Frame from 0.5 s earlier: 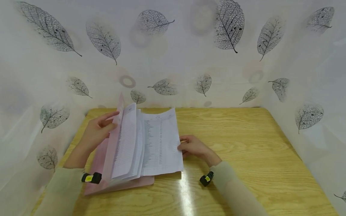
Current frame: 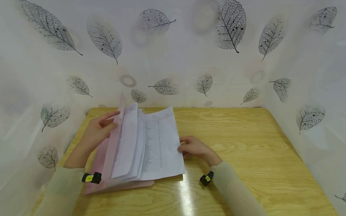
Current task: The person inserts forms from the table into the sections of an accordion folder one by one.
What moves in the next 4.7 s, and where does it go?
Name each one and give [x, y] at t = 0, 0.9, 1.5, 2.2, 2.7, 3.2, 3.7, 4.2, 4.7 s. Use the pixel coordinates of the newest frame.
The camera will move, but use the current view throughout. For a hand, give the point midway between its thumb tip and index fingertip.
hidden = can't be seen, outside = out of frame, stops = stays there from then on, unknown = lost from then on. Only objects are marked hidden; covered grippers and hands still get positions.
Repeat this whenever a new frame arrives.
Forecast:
white printed form: [159, 145] [153, 144] [151, 144] [150, 145] [150, 147] [149, 147] [147, 148] [146, 149] hidden
pink accordion folder: [119, 152] [119, 152] [120, 152] [121, 152] [121, 153] [119, 154] [120, 153] [122, 153] [128, 155]
left hand: [117, 116] [117, 116] [117, 116] [119, 117] [121, 119] [119, 119] [119, 119] [121, 119] [134, 126]
right hand: [176, 149] [163, 149] [158, 149] [154, 148] [156, 148] [155, 146] [149, 148] [149, 148] [166, 140]

